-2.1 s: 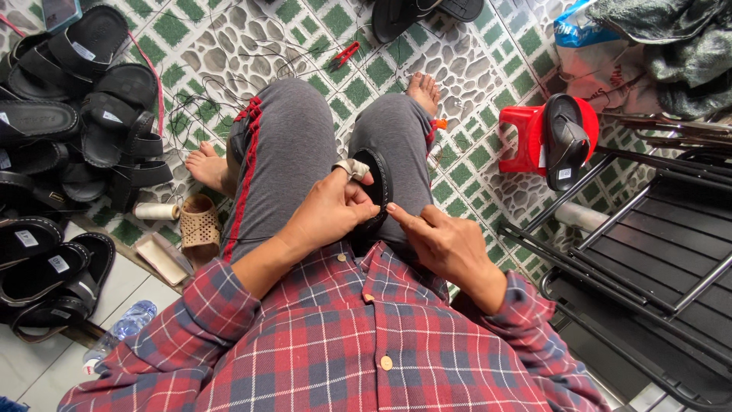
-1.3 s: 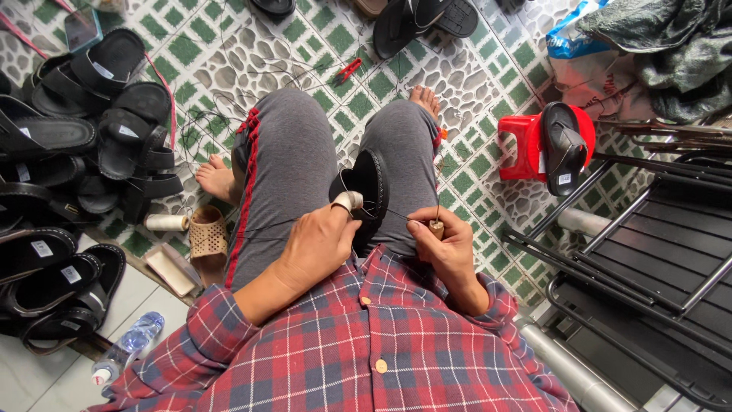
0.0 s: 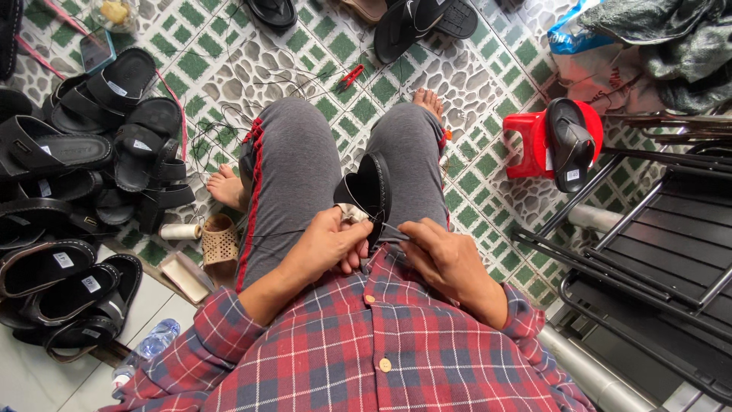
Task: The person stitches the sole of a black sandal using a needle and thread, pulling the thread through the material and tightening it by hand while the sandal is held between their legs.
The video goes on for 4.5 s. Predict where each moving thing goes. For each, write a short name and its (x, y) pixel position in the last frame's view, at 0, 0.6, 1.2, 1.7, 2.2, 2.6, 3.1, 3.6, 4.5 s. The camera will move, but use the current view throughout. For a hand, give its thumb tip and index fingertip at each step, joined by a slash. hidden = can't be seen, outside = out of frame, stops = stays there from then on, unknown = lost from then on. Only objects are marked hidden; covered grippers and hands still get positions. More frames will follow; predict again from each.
black sandal: (368, 195) (359, 205) (357, 198) (306, 165) (306, 165) (306, 165) (340, 197) (350, 188) (350, 178)
wooden-handled stitching awl: (400, 233) (722, 152) (411, 203) (408, 206) (423, 201) (386, 202) (380, 199) (387, 194) hidden
black stitching thread: (387, 238) (370, 214) (385, 210) (371, 161) (399, 210) (336, 202) (368, 202) (368, 202) (379, 202)
left hand: (374, 225)/(370, 233) (356, 200)/(361, 196) (373, 218)/(366, 213) (359, 65)/(363, 84) (372, 215)/(386, 209) (151, 139)/(144, 137) (376, 184)/(359, 165) (389, 181)/(368, 159) (374, 209)/(379, 204)
right hand: (401, 246)/(398, 230) outside/(730, 108) (395, 210)/(401, 201) (385, 214)/(386, 212) (399, 209)/(400, 207) (409, 223)/(394, 199) (409, 217)/(384, 199) (413, 214)/(391, 196) (405, 214)/(391, 201)

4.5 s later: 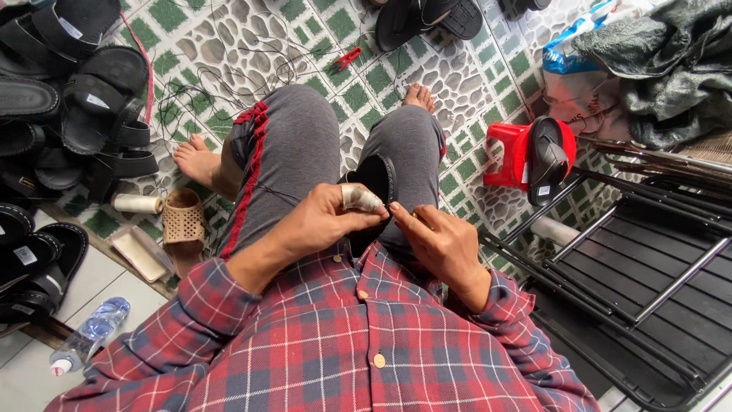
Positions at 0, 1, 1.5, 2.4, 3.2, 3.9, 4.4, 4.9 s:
black sandal: (372, 192) (391, 205) (385, 210) (388, 209) (378, 215) (352, 172) stops
wooden-handled stitching awl: hidden (443, 233) (417, 247) (409, 236) (411, 222) (414, 209) (441, 204) hidden
black stitching thread: (383, 211) (407, 216) (381, 237) (378, 240) (400, 190) (378, 175) (404, 214) (335, 194)
left hand: (381, 220)/(387, 215) (370, 202)/(361, 201) (371, 217)/(370, 212) (375, 215)/(367, 220) (368, 206)/(367, 200) (392, 86)/(392, 106) (384, 213)/(389, 208) (205, 129)/(173, 112)
right hand: (408, 225)/(396, 211) (436, 243)/(431, 221) (407, 256)/(405, 243) (398, 243)/(398, 230) (515, 188)/(519, 170) (388, 215)/(390, 215) (417, 213)/(411, 208) (408, 227)/(397, 200)

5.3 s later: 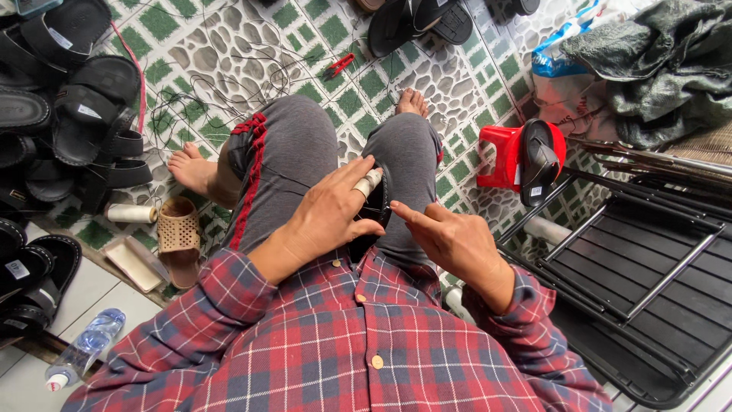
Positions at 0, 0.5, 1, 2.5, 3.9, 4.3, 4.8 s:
black sandal: (372, 207) (369, 194) (365, 203) (374, 207) (369, 211) (357, 207) (357, 207)
wooden-handled stitching awl: hidden hidden (378, 207) (433, 228) hidden (415, 204) (414, 201)
black stitching thread: (292, 181) (292, 181) (370, 214) (391, 212) (387, 208) (369, 190) (368, 187)
left hand: (382, 233)/(381, 170) (388, 226)/(386, 166) (368, 220)/(353, 221) (366, 223)/(358, 218) (361, 210)/(357, 210) (341, 125)/(346, 134) (370, 115)/(375, 124)
right hand: (414, 226)/(392, 207) (414, 218)/(394, 205) (407, 223)/(389, 210) (412, 233)/(409, 216) (444, 197)/(446, 168) (391, 217)/(389, 215) (391, 214)/(390, 214)

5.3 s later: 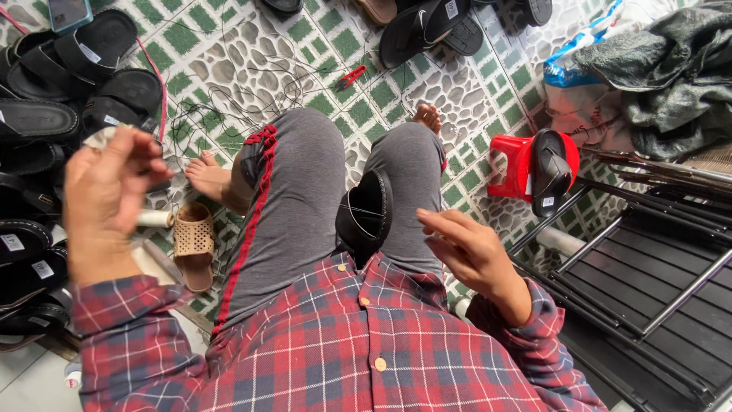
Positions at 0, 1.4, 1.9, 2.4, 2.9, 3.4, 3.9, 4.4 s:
black sandal: (365, 214) (377, 211) (386, 230) (404, 260) (348, 230) (347, 243) (353, 234) (354, 232)
wooden-handled stitching awl: hidden hidden (408, 237) (420, 259) (373, 241) stops
black stitching thread: (349, 208) (289, 203) (289, 203) (303, 205) (317, 207) (332, 209) (254, 217) (251, 214)
left hand: (132, 138)/(138, 143) (390, 222)/(386, 169) (351, 251)/(379, 219) (368, 259)/(395, 250) (320, 222)/(339, 204) (292, 270)/(282, 271) (357, 249)/(345, 247) (359, 234)/(358, 229)
right hand: (429, 240)/(421, 214) (408, 212)/(392, 204) (424, 252)/(414, 238) (426, 272)/(428, 263) (392, 254)/(383, 246) stops

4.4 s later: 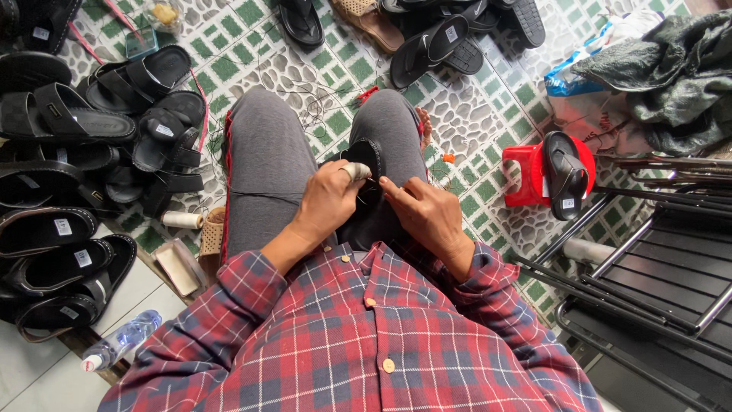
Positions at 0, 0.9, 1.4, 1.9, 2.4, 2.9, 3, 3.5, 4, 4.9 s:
black sandal: (361, 176) (357, 176) (354, 172) (353, 174) (358, 175) (343, 173) (343, 173) (343, 173) (343, 173) (349, 178)
wooden-handled stitching awl: (375, 181) (430, 203) (403, 216) (402, 201) (401, 188) (403, 183) (401, 179) (421, 189) hidden hidden
black stitching thread: (272, 195) (390, 189) (379, 217) (397, 182) (386, 193) (375, 163) (376, 161) (394, 197) (309, 186) (273, 152)
left hand: (367, 183)/(366, 179) (365, 202)/(362, 199) (374, 202)/(371, 208) (357, 182)/(357, 185) (367, 188)/(363, 186) (372, 72)/(371, 81) (375, 63)/(377, 74) (358, 205)/(366, 200) (164, 140)/(152, 138) (383, 162)/(374, 139)
right hand: (394, 195)/(383, 184) (408, 206)/(409, 192) (389, 221)/(388, 209) (578, 136)/(562, 125) (391, 195)/(393, 175) (380, 194)/(382, 189) (378, 190)/(381, 185) (400, 190)/(397, 181) (398, 200)/(384, 179) (403, 187)/(378, 175)

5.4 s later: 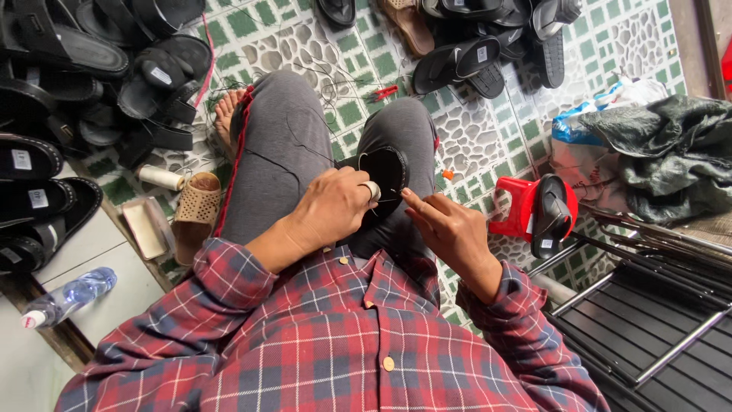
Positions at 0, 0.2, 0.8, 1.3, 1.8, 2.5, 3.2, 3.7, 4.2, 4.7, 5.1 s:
wooden-handled stitching awl: (397, 192) (405, 198) (425, 211) (441, 222) (414, 234) (623, 199) (427, 202) (443, 200) (401, 191) (404, 186) hidden
black stitching thread: (292, 172) (303, 148) (402, 199) (405, 210) (388, 230) (411, 180) (394, 180) (400, 191) (326, 177) (378, 190) (378, 190)
left hand: (380, 207)/(361, 204) (393, 213)/(398, 207) (393, 201)/(394, 180) (388, 216)/(381, 205) (395, 209)/(388, 216) (381, 188)/(387, 178) (398, 101)/(397, 119) (417, 151)/(422, 156) (190, 105)/(175, 110) (401, 168)/(392, 150) (411, 172)/(400, 148)
right hand: (414, 215)/(404, 195) (418, 216)/(404, 198) (441, 223)/(424, 206) (418, 219)/(421, 209) (400, 233)/(403, 225) (645, 175)/(642, 162) (400, 205)/(402, 204) (416, 206)/(415, 207) (419, 211)/(410, 189) (428, 205)/(408, 186) (435, 207)/(409, 186)

